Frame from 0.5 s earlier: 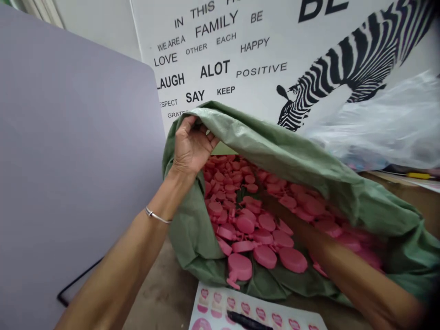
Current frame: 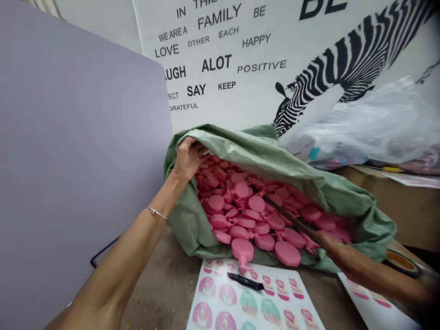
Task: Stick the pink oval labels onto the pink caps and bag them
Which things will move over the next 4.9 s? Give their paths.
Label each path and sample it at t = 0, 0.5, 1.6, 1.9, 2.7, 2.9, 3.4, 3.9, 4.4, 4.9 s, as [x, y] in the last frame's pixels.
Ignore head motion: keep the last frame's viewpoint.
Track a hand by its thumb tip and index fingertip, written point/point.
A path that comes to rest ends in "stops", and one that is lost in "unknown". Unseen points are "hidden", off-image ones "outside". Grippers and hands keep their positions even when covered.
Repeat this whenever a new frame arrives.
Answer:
green woven sack: [272, 170] [275, 181] [278, 195] stops
long metal bar: hidden [349, 245] [333, 264] stops
small black knife: [245, 281] [245, 281] [245, 281] [245, 281] [245, 281] [259, 309] outside outside outside outside
pink plastic cap: hidden [317, 290] outside outside outside outside outside outside outside outside
left hand: [195, 137]/[199, 139] [201, 232]/[195, 213] outside outside outside outside outside outside outside/[242, 321] unknown

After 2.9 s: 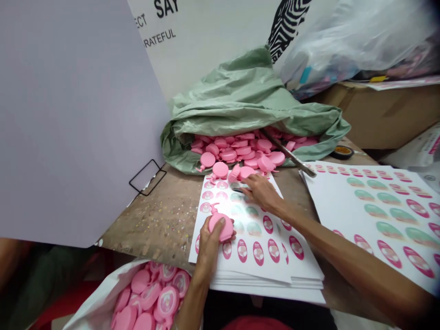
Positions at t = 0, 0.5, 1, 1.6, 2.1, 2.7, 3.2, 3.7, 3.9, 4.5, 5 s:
small black knife: [242, 190] [277, 202] [271, 211] [248, 207] [250, 210] [261, 201] [262, 204] [261, 205] [262, 204] [262, 204] [265, 178]
pink plastic cap: [221, 226] [219, 226] [198, 223] [227, 197] [226, 197] [224, 197] [236, 208] [236, 208] [237, 208] [237, 208] [202, 210]
pink oval label: hidden hidden hidden [237, 214] [237, 214] [242, 201] [237, 207] [236, 207] [237, 207] [237, 207] [203, 209]
left hand: [226, 218]/[225, 218] [218, 216]/[218, 214] [200, 214]/[200, 210] [230, 189]/[229, 190] unknown
right hand: [245, 185]/[245, 183] [275, 203]/[272, 203] [269, 212]/[265, 210] [246, 208]/[247, 209] [247, 209]/[249, 213] [249, 200]/[250, 199] [247, 201]/[241, 198] [245, 202]/[239, 199] [246, 203]/[241, 200] [246, 202]/[241, 197] [249, 179]/[257, 173]

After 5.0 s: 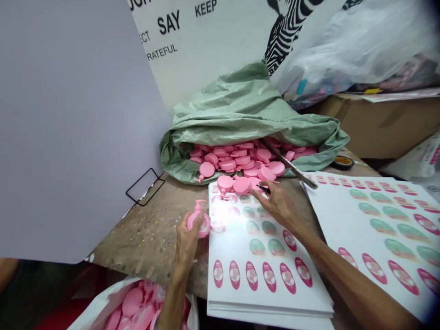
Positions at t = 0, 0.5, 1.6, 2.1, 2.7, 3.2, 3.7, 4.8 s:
small black knife: [265, 189] [248, 200] [234, 221] [233, 217] [251, 207] [250, 212] stops
pink plastic cap: [199, 223] [199, 207] stops
pink plastic cap: [241, 185] [235, 195] [217, 206] [218, 206] [222, 212] [229, 218] stops
pink oval label: hidden hidden [219, 227] [219, 227] [228, 209] [228, 217] stops
left hand: [205, 213]/[205, 215] [223, 202]/[225, 199] [222, 200]/[220, 197] [222, 201]/[219, 196] [210, 192]/[228, 196] [214, 197]/[236, 202] stops
right hand: [248, 190]/[256, 184] [239, 199]/[244, 193] [228, 222]/[231, 223] [227, 220]/[231, 218] [235, 206]/[232, 200] [236, 213]/[232, 209] stops

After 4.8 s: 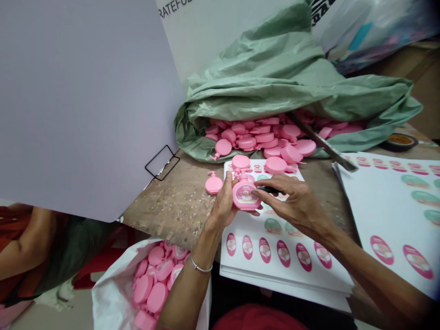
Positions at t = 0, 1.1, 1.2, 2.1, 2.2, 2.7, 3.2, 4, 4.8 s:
small black knife: [271, 190] hidden hidden [261, 186] [261, 187] [266, 188] [275, 184] [275, 184] [271, 182]
pink plastic cap: [246, 195] [203, 188] [207, 198] stops
pink plastic cap: [276, 165] hidden hidden [235, 187] [234, 186] [231, 186] [242, 187] stops
left hand: [231, 172]/[255, 179] [209, 183]/[200, 178] [220, 182]/[214, 172] [240, 179]/[236, 180] [237, 179]/[235, 180] [233, 177]/[229, 176] [225, 174]/[244, 176] [225, 173]/[245, 173] [239, 175]/[246, 173]

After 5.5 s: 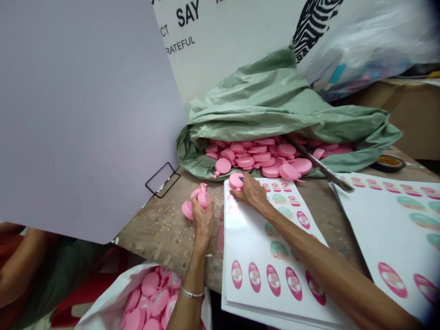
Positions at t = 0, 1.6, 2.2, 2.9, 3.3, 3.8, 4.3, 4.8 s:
small black knife: [242, 180] [246, 208] [272, 207] [271, 207] [273, 207] [281, 201] [275, 207] [275, 208]
pink plastic cap: [236, 181] [230, 195] [237, 206] [242, 208] stops
pink oval label: hidden [237, 209] [243, 205] [243, 207] [244, 207] [251, 202] [244, 206] [243, 206]
left hand: [213, 198]/[202, 191] [233, 186]/[234, 186] [223, 190]/[244, 193] stops
right hand: [234, 188]/[243, 178] [238, 209]/[243, 209] [251, 202]/[247, 197] [252, 203]/[248, 199] [252, 203]/[249, 200] [257, 197]/[254, 197] [253, 203]/[250, 200] [252, 203]/[250, 199]

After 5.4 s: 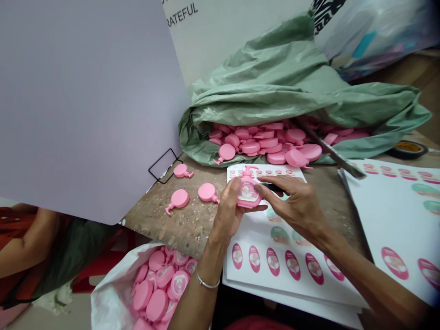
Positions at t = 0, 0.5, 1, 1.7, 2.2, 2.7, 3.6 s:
small black knife: [275, 189] [300, 162] [293, 198] [264, 181] [267, 181] [266, 181] [277, 192]
pink plastic cap: [247, 192] [229, 197] [203, 190] stops
pink plastic cap: [296, 158] [299, 154] [273, 171] [242, 190] [242, 192] [242, 191] [247, 194]
pink oval label: [248, 192] [229, 197] hidden hidden hidden hidden hidden
pink oval label: hidden hidden hidden [254, 184] [253, 184] [251, 183] [248, 192]
left hand: [241, 179]/[250, 176] [234, 190]/[233, 190] [249, 182]/[247, 177] [248, 181]/[245, 181] [247, 181]/[246, 181] [245, 180]/[246, 181] [229, 174]/[250, 177]
right hand: [259, 186]/[258, 178] [280, 170]/[293, 157] [277, 178]/[284, 196] [264, 180]/[264, 182] [261, 180]/[264, 179] [258, 178]/[264, 180] [258, 189]/[253, 187]

